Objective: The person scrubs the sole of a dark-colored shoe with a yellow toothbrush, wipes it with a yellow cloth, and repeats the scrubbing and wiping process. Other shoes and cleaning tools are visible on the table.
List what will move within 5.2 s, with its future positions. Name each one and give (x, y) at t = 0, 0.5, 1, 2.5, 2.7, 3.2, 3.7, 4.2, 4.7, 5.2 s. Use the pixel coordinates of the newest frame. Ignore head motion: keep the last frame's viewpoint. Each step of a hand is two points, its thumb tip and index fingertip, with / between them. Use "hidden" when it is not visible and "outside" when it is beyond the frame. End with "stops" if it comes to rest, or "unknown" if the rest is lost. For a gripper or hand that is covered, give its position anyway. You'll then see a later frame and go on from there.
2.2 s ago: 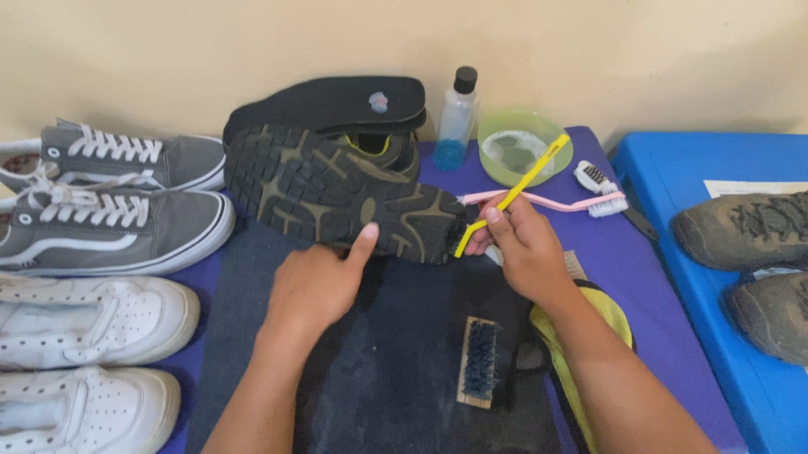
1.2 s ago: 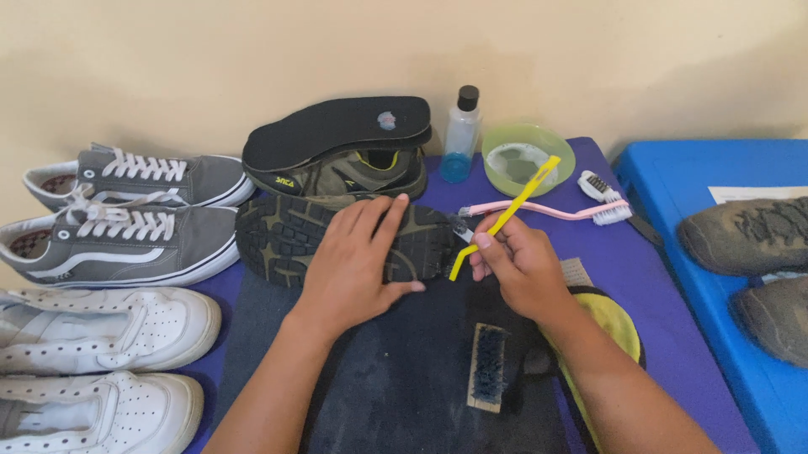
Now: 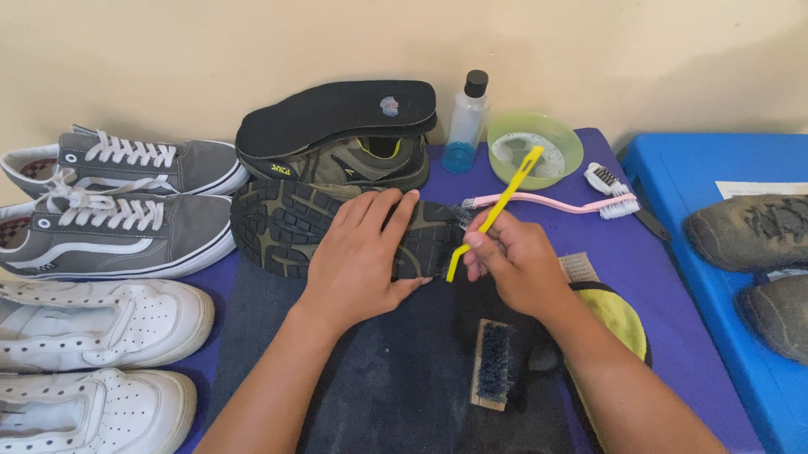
yellow toothbrush: (496, 212) (514, 205) (515, 205) (517, 210) (518, 209) (550, 195) (514, 215) (499, 221) (514, 214) (533, 203)
right hand: (471, 233)/(466, 242) (484, 223)/(478, 228) (485, 227)/(480, 231) (485, 230)/(479, 232) (484, 229)/(481, 232) (526, 205)/(516, 217) (482, 238)/(479, 238) (470, 246)/(467, 246) (481, 235)/(478, 236) (505, 218)/(498, 227)

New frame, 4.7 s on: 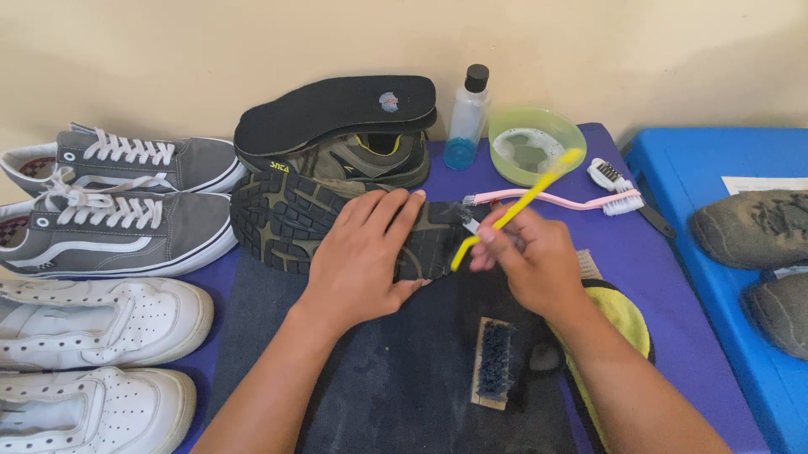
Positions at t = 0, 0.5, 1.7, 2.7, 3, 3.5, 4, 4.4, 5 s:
yellow toothbrush: (515, 209) (534, 197) (546, 214) (624, 159) (594, 164) (593, 162) (619, 170) (537, 216) (522, 209)
right hand: (481, 231)/(478, 232) (505, 213)/(499, 222) (494, 221)/(494, 222) (625, 155)/(591, 148) (595, 159)/(585, 147) (607, 156)/(584, 150) (639, 152)/(605, 166) (544, 201)/(512, 216) (519, 204)/(497, 216)

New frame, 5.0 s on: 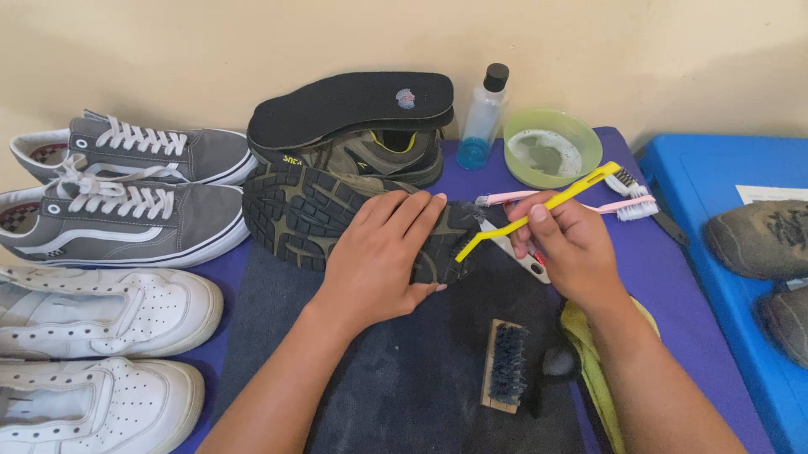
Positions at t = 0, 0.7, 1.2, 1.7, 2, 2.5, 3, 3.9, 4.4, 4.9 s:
yellow toothbrush: (538, 211) (540, 209) (557, 205) (536, 212) (551, 205) (537, 212) (528, 216) (527, 217) (528, 216) (509, 234)
right hand: (535, 205)/(511, 217) (533, 207)/(511, 219) (541, 202)/(519, 213) (525, 211)/(507, 222) (542, 198)/(518, 208) (527, 210)/(508, 219) (520, 214)/(502, 225) (517, 218)/(500, 227) (517, 219)/(499, 227) (493, 237)/(480, 242)

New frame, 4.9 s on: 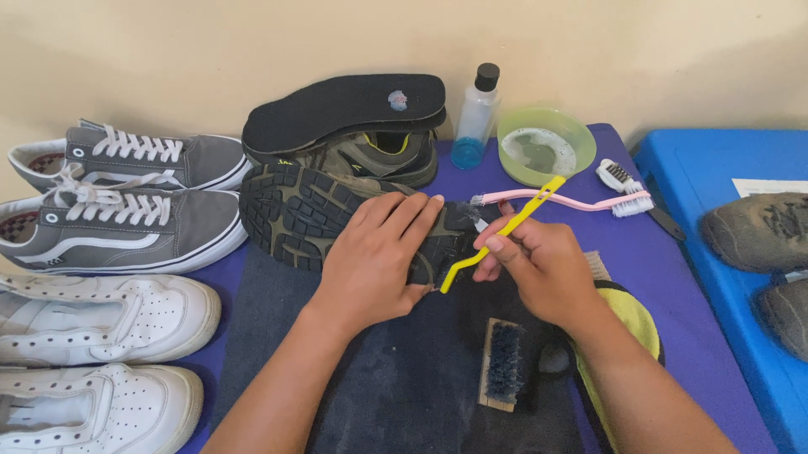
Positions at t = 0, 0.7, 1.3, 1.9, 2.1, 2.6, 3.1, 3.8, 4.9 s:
yellow toothbrush: (504, 233) (517, 227) (509, 236) (509, 236) (510, 231) (498, 235) (517, 221) (515, 221) (555, 203)
right hand: (488, 237)/(476, 243) (501, 231)/(489, 236) (491, 244)/(479, 247) (488, 244)/(476, 246) (493, 239)/(479, 242) (483, 240)/(472, 245) (504, 222)/(490, 229) (502, 227)/(487, 234) (554, 193)/(534, 209)

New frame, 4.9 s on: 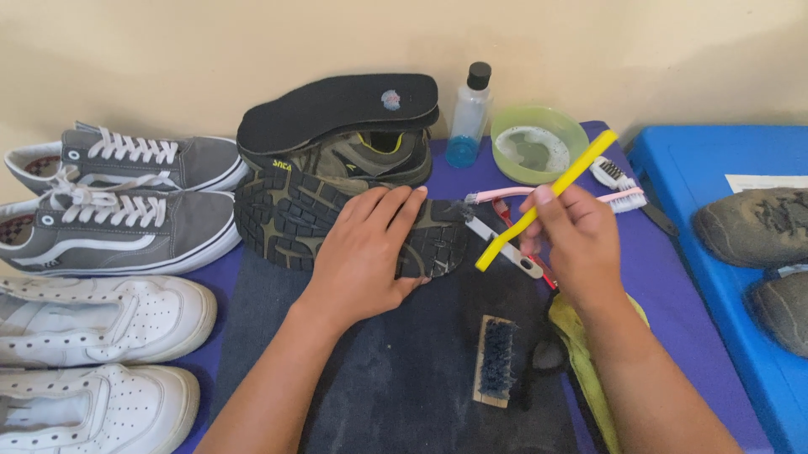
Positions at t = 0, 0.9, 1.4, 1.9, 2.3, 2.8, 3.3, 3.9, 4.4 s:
yellow toothbrush: (547, 199) (523, 241) stops
yellow and dark grey cloth: (587, 357) (587, 357) (613, 446) (697, 377) (456, 303) (489, 322) (472, 305) (480, 301) (489, 312)
left hand: (416, 282)/(422, 192) (416, 278)/(418, 190) (423, 278)/(418, 190) (419, 277)/(418, 190) (400, 269)/(416, 190) (399, 275)/(415, 186) (399, 263)/(417, 184) (390, 266)/(422, 189) (403, 277)/(419, 189)
right hand: (545, 190)/(526, 206) (503, 238)/(531, 258) (557, 340)/(560, 308) (766, 302)/(748, 253) (444, 289)/(419, 239) (467, 278)/(461, 266) (432, 267)/(447, 232) (444, 263)/(452, 237) (467, 259)/(470, 238)

